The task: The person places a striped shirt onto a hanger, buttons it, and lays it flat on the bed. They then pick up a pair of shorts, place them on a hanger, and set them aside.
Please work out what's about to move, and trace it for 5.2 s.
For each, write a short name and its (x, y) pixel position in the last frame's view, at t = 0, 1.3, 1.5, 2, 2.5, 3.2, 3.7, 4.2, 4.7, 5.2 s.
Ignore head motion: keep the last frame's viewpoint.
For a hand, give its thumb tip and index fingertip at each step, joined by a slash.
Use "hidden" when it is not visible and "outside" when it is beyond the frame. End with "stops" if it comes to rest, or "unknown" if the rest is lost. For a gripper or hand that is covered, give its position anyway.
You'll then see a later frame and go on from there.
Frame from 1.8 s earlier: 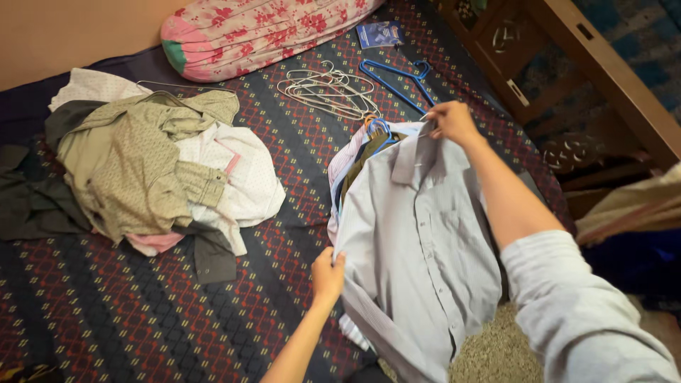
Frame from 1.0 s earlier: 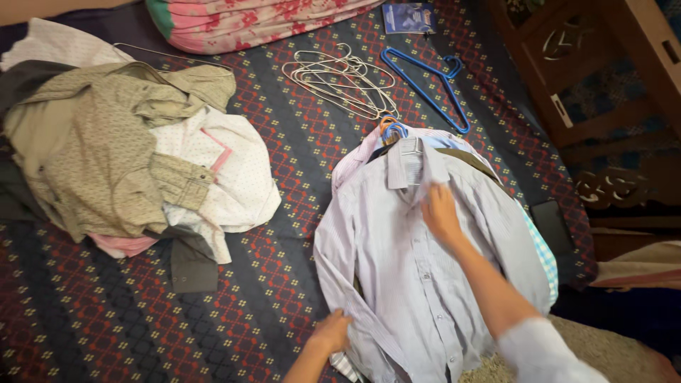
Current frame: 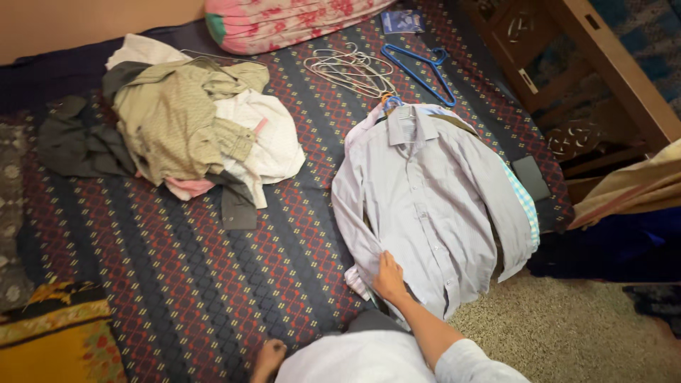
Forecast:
light blue striped shirt on hanger: (424, 207) (446, 238) stops
olive patterned shirt: (176, 117) (176, 117) (176, 117) (176, 117) (176, 117) (217, 130) (251, 175) (271, 181) (269, 203) (302, 251)
left hand: (295, 329)/(292, 328) (277, 348)/(279, 348) (278, 344)/(280, 346) (266, 294)/(268, 296) (259, 194)/(258, 188) (292, 202)/(270, 186) (332, 276)/(329, 263) (254, 255)/(275, 261) (235, 240)/(238, 230) (300, 348)/(300, 336)
right hand: (371, 273)/(381, 248) (350, 331)/(348, 334) (348, 333)/(349, 339) (350, 304)/(349, 304) (343, 280)/(342, 274) (347, 250)/(344, 247) (318, 273)/(329, 243) (340, 259)/(329, 251) (330, 311)/(330, 292) (334, 288)/(327, 262)

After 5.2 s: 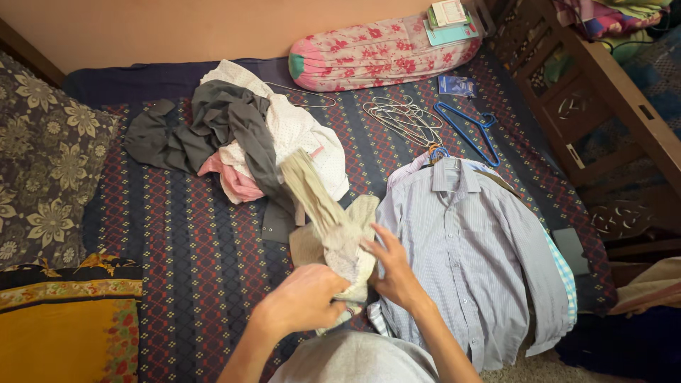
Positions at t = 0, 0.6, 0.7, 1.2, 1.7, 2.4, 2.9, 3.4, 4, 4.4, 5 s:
olive patterned shirt: (338, 239) (327, 259) (327, 257) (337, 267) (365, 239) (317, 205) (319, 232) (342, 269) (327, 280) (333, 284) (339, 276)
left hand: (342, 304)/(341, 296) (274, 244)/(274, 245) (281, 235)/(275, 247) (314, 265)/(312, 255) (284, 237)/(293, 225) (203, 176)/(214, 144) (245, 272)/(265, 247) (285, 275)/(279, 259) (295, 261)/(262, 221) (318, 276)/(314, 261) (318, 258)/(315, 269)
right hand: (366, 272)/(362, 245) (383, 236)/(376, 235) (388, 226)/(379, 233) (382, 286)/(372, 256) (443, 232)/(438, 215) (450, 148)/(436, 133) (424, 266)/(411, 251) (438, 233)/(435, 209) (379, 272)/(364, 240) (380, 275)/(356, 253) (374, 268)/(379, 225)

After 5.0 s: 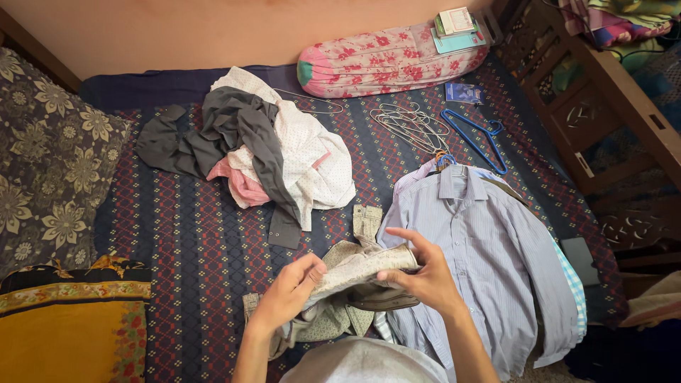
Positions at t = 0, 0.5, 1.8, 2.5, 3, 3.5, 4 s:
left hand: (325, 266)/(321, 277) (335, 281)/(330, 281) (341, 302)/(339, 288) (330, 291)/(327, 275) (299, 268)/(294, 252) (284, 272)/(287, 255) (296, 271)/(286, 267)
right hand: (381, 277)/(386, 234) (402, 246)/(394, 243) (371, 301)/(367, 266) (384, 279)/(391, 272) (414, 255)/(428, 258) (430, 246)/(440, 244) (434, 249)/(445, 244)

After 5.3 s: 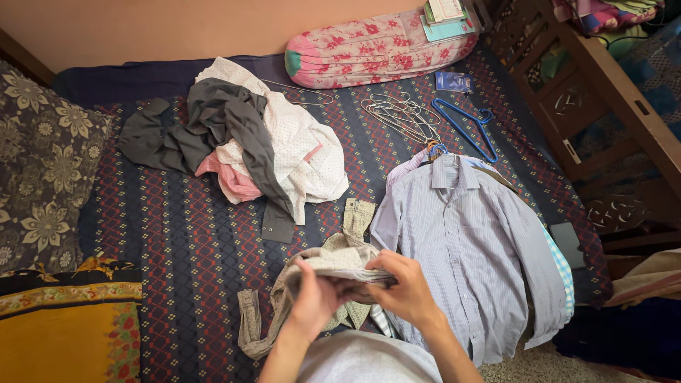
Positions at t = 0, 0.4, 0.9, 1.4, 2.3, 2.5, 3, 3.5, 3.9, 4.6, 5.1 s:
olive patterned shirt: (335, 274) (334, 277) (334, 276) (335, 267) (323, 271) (319, 273) (320, 275) (320, 269) (327, 274) (380, 311) (346, 305)
white wire hanger: (299, 94) (299, 94) (299, 94) (299, 94) (299, 94) (299, 94) (299, 94) (299, 94) (299, 94) (304, 81) (366, 142)
left hand: (305, 263)/(348, 264) (274, 257)/(287, 251) (292, 259)/(290, 250) (286, 260)/(288, 247) (310, 272)/(311, 251) (322, 279)/(329, 260) (316, 265)/(329, 262) (321, 268)/(331, 262) (318, 270)/(325, 262) (312, 315)/(311, 309) (306, 308)/(307, 302)
right hand: (369, 287)/(370, 269) (384, 268)/(389, 257) (370, 282)/(376, 253) (393, 249)/(393, 236) (385, 292)/(382, 279) (348, 285)/(348, 268) (340, 296)/(346, 286) (345, 282)/(349, 266) (363, 229)/(367, 221) (342, 111)/(335, 91) (387, 196)/(389, 193)

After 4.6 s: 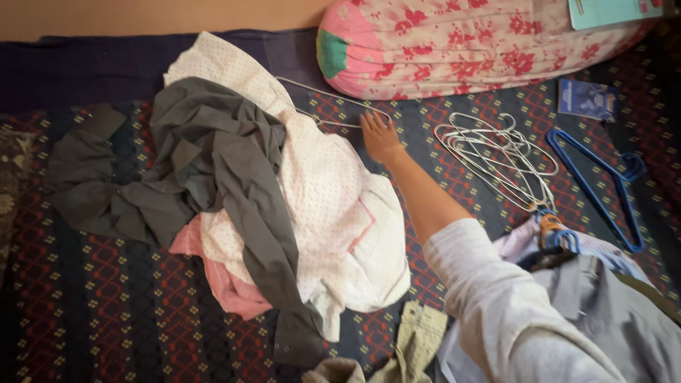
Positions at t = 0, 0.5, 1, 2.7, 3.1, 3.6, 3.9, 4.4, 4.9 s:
olive patterned shirt: (399, 356) (363, 344) (337, 299) hidden (328, 307) (336, 370) outside outside outside
white wire hanger: (332, 106) (396, 177) (368, 197) (377, 131) (362, 232) outside outside outside outside
left hand: (326, 354)/(325, 345) (320, 344)/(322, 336) (306, 292)/(311, 286) unknown
right hand: (370, 136)/(363, 115) (413, 228)/(416, 225) (393, 203)/(392, 206) (385, 152)/(385, 157) (462, 228)/(453, 236) (533, 320)/(522, 318) (552, 369)/(541, 361) (582, 366)/(567, 365) (558, 366)/(541, 356)

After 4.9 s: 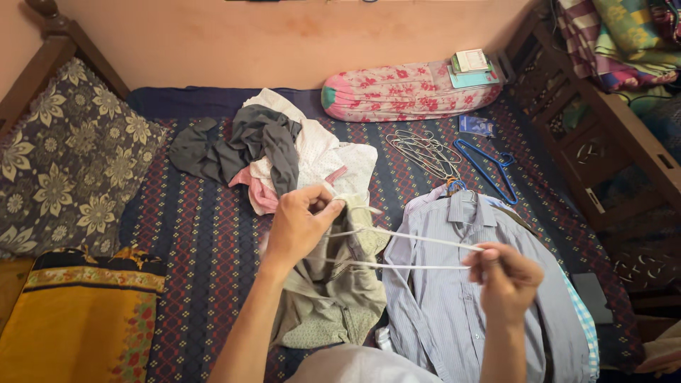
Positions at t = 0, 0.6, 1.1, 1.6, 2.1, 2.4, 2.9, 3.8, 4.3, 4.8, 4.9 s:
olive patterned shirt: (332, 282) (340, 286) (334, 278) (341, 271) (375, 276) (379, 271) (392, 272) (365, 280) (359, 274) stops
white wire hanger: (375, 247) (384, 261) hidden hidden hidden hidden hidden hidden hidden hidden hidden
left hand: (340, 203)/(332, 210) (342, 226)/(356, 234) (331, 228)/(337, 212) (342, 237)/(347, 218) (320, 277)/(314, 283) (312, 283)/(309, 272) (319, 279)/(320, 275) (282, 262)/(290, 266) (268, 251)/(274, 252) (290, 260)/(287, 261) (297, 266)/(292, 263)
right hand: (490, 249)/(480, 247) (504, 254)/(492, 256) (554, 246)/(540, 245) (390, 255)/(379, 255) (460, 217)/(451, 221) (479, 211)/(467, 220) (492, 213)/(478, 217) (454, 228)/(444, 231) (447, 252)/(446, 237) (451, 232)/(451, 230) (455, 230)/(455, 230)

